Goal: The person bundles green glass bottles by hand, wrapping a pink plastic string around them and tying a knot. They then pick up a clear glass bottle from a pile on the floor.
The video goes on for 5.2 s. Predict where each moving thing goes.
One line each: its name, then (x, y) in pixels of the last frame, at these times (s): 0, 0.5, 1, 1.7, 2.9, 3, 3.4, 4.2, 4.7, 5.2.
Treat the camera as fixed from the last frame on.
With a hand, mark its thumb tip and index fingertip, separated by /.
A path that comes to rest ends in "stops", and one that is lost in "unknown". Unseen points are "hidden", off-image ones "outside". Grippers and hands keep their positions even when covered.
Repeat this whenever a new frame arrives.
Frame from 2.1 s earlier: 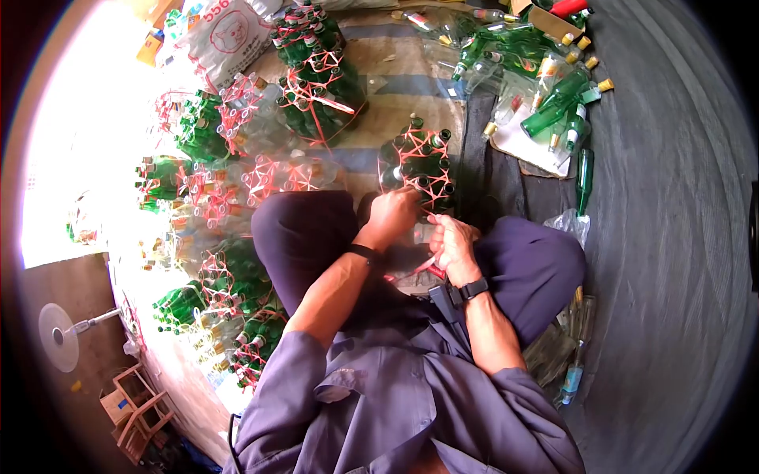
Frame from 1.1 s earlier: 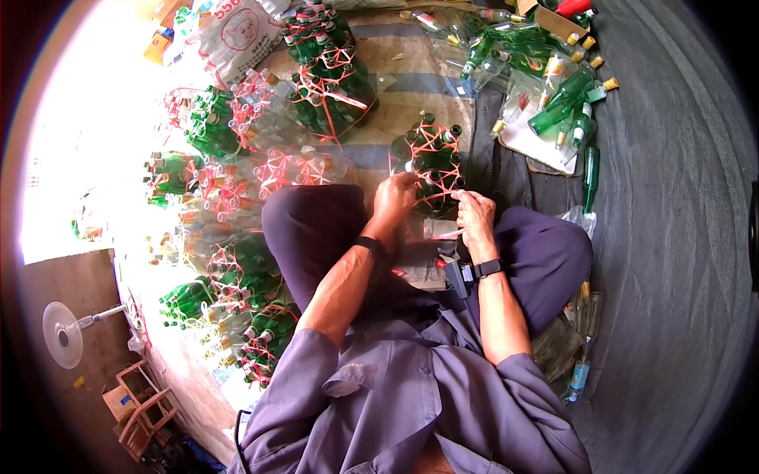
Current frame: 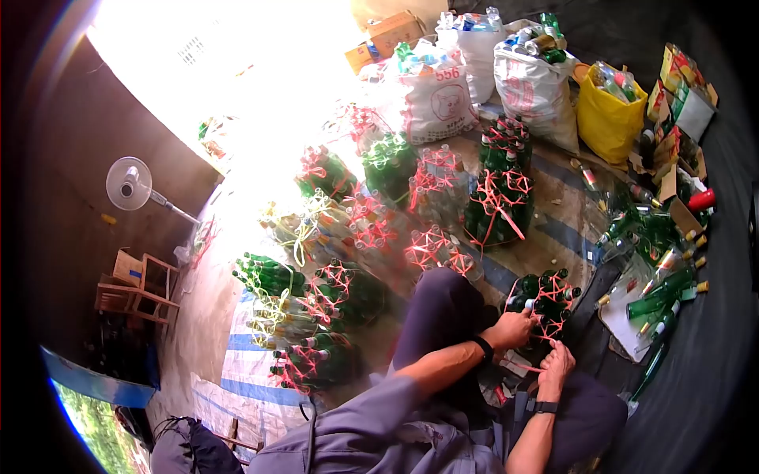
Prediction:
pink plastic string: (546, 338) (545, 338) (544, 342) (530, 342) (537, 330) (536, 330) (538, 331) (541, 336) (539, 332) (536, 323)
left hand: (526, 328)/(534, 316) (528, 325)/(538, 315) (535, 346)/(535, 344) (520, 376)/(524, 371) (522, 329)/(532, 321) stops
right hand: (559, 338)/(554, 339) (556, 337)/(551, 339) (549, 341)/(546, 348) (530, 346)/(526, 345) (544, 329)/(544, 331) (542, 328)/(542, 330) (546, 332)/(548, 330) (548, 345)/(559, 340) (546, 336)/(558, 330) (530, 332)/(535, 329)

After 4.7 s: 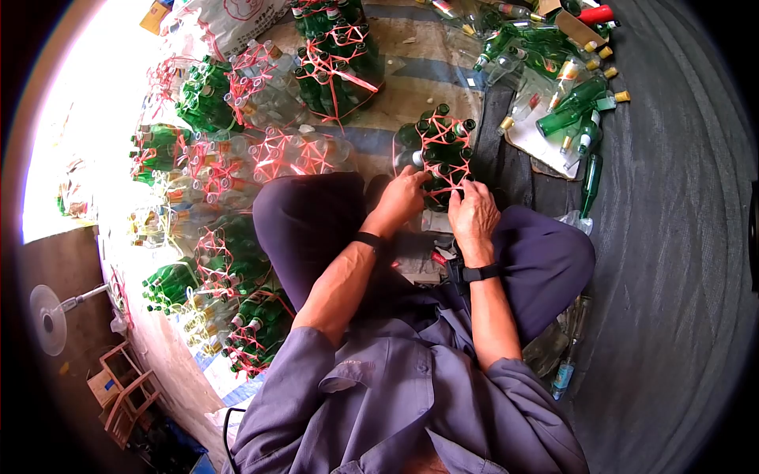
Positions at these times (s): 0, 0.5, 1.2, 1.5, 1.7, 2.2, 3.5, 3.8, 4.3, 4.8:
pink plastic string: (444, 187) (436, 178) (433, 178) (426, 198) (427, 203) (415, 200) (407, 194) (418, 192) stops
left hand: (423, 190)/(429, 176) (424, 191)/(428, 177) (422, 189)/(430, 173) (420, 187)/(428, 175) (417, 183)/(427, 174) (407, 182)/(406, 173) (401, 179)/(396, 168) (435, 164)/(439, 132) (448, 166)/(449, 121) (450, 170)/(450, 124)
right hand: (454, 189)/(465, 177) (433, 191)/(438, 185) (428, 189)/(430, 191) (422, 202)/(427, 207) (409, 217)/(415, 224) (395, 225)/(399, 232) (403, 189)/(401, 190) (409, 196)/(405, 199) (411, 198)/(402, 197) (398, 204)/(399, 202)

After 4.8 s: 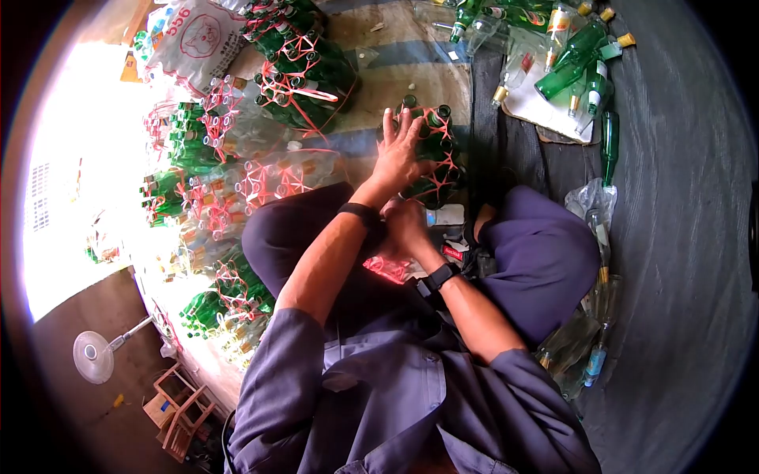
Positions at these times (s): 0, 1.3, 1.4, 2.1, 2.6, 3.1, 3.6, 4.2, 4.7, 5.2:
bundle of green glass bottles: (426, 153) (423, 147) (423, 147) (420, 150) (418, 152) (416, 153) (415, 153) stops
pink plastic string: (406, 198) (417, 177) (420, 176) (427, 183) (426, 185) (420, 184) (419, 184) (419, 180) (416, 178) (418, 184)
left hand: (431, 167)/(421, 116) (397, 178)/(417, 156) (399, 182)/(416, 159) (411, 174)/(415, 159) (408, 174)/(414, 158) (386, 168)/(391, 158) (392, 176)/(395, 178) (396, 170)/(395, 166) (385, 162)/(383, 165) (392, 170)/(390, 167)
right hand: (383, 214)/(384, 211) (414, 187)/(408, 195) (431, 179)/(429, 187) (434, 185)/(436, 193) (434, 188)/(435, 195) (437, 184)/(438, 186) (438, 185)/(440, 186) (437, 179)/(442, 186) (432, 172)/(439, 181) (432, 187)/(439, 195)

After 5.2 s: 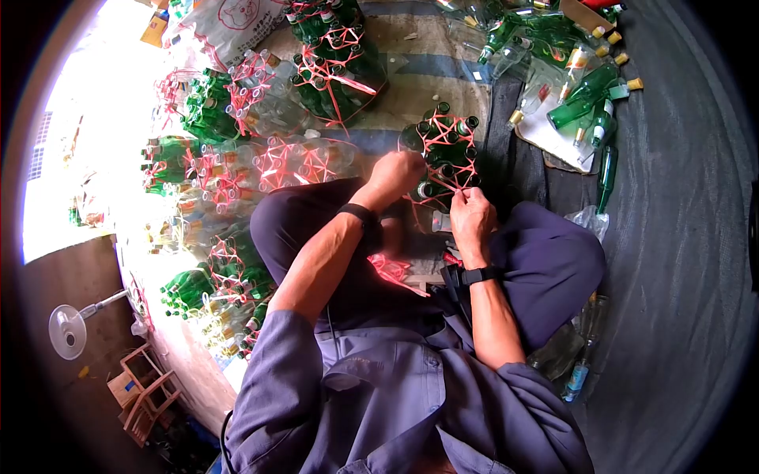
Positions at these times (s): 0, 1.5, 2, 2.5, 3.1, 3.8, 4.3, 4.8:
bundle of green glass bottles: (440, 155) (442, 156) (443, 154) (449, 155) (450, 157) (454, 159) stops
pink plastic string: (444, 184) (438, 206) (438, 204) (442, 198) stops
left hand: (421, 166)/(418, 165) (429, 194)/(435, 180) (442, 196)/(444, 183) (442, 194)/(449, 189) (440, 188)/(446, 188) (446, 194)/(443, 184) (443, 193)/(440, 185) (449, 188)/(444, 183)
right hand: (457, 187)/(461, 196) (438, 207)/(429, 214) (427, 195)/(422, 202) (431, 194)/(424, 206) (424, 193)/(415, 206) (421, 199)/(418, 203) stops

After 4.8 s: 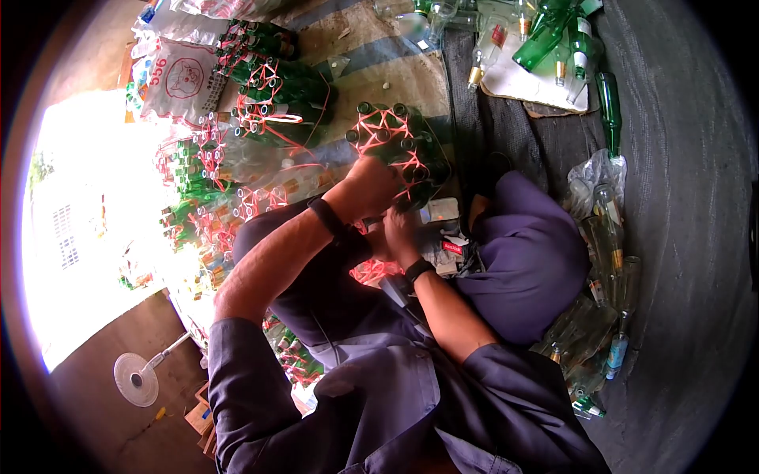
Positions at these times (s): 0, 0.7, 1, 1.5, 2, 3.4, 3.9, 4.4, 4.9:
bundle of green glass bottles: (402, 153) (403, 153) (403, 153) (401, 153) (401, 154) (396, 157) (394, 158) stops
pink plastic string: (397, 199) (392, 202) (391, 202) (389, 201) (387, 199) (396, 210) (407, 209) (406, 219) (408, 216)
left hand: (392, 192)/(388, 187) (381, 189)/(384, 178) (391, 186)/(393, 180) (390, 175)/(396, 171) (390, 159)/(391, 157) (387, 192)/(400, 161) (388, 190)/(391, 163) stops
right hand: (386, 206)/(383, 207) (383, 210)/(381, 200) (384, 207)/(382, 204) (387, 201)/(379, 212) (385, 201)/(376, 209) (396, 205)/(393, 218) (400, 225)/(398, 218) (404, 232)/(400, 231) (412, 227)/(408, 225)

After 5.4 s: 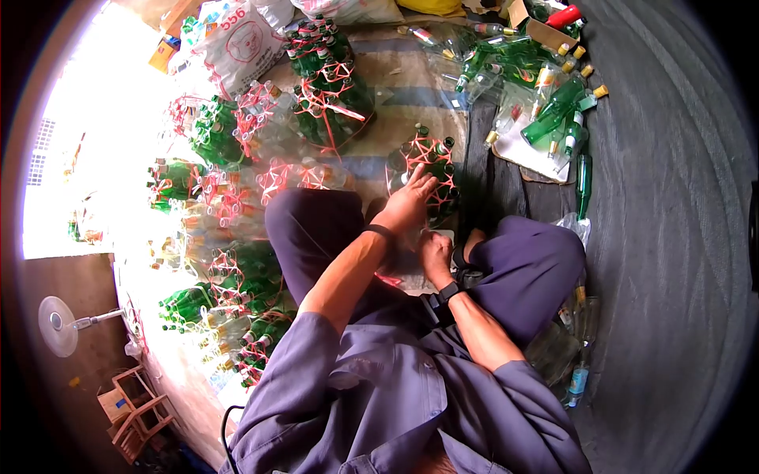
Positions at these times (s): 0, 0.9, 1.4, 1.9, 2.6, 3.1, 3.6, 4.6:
pink plastic string: (426, 228) (426, 222) (427, 221) (428, 221) (428, 220) (428, 219) (428, 217) (429, 202)
left hand: (424, 193)/(435, 175) (420, 215)/(425, 202) (424, 214)/(425, 203) (424, 214)/(429, 196) (422, 211)/(425, 201) (422, 212)/(428, 198) (424, 208)/(424, 204) (425, 201)/(425, 202)
right hand: (425, 234)/(421, 242) (423, 228)/(422, 236) (426, 226)/(425, 233) (423, 226)/(422, 234) (424, 223)/(422, 233) (425, 221)/(422, 230) (425, 221)/(426, 229) (428, 203)/(430, 213)

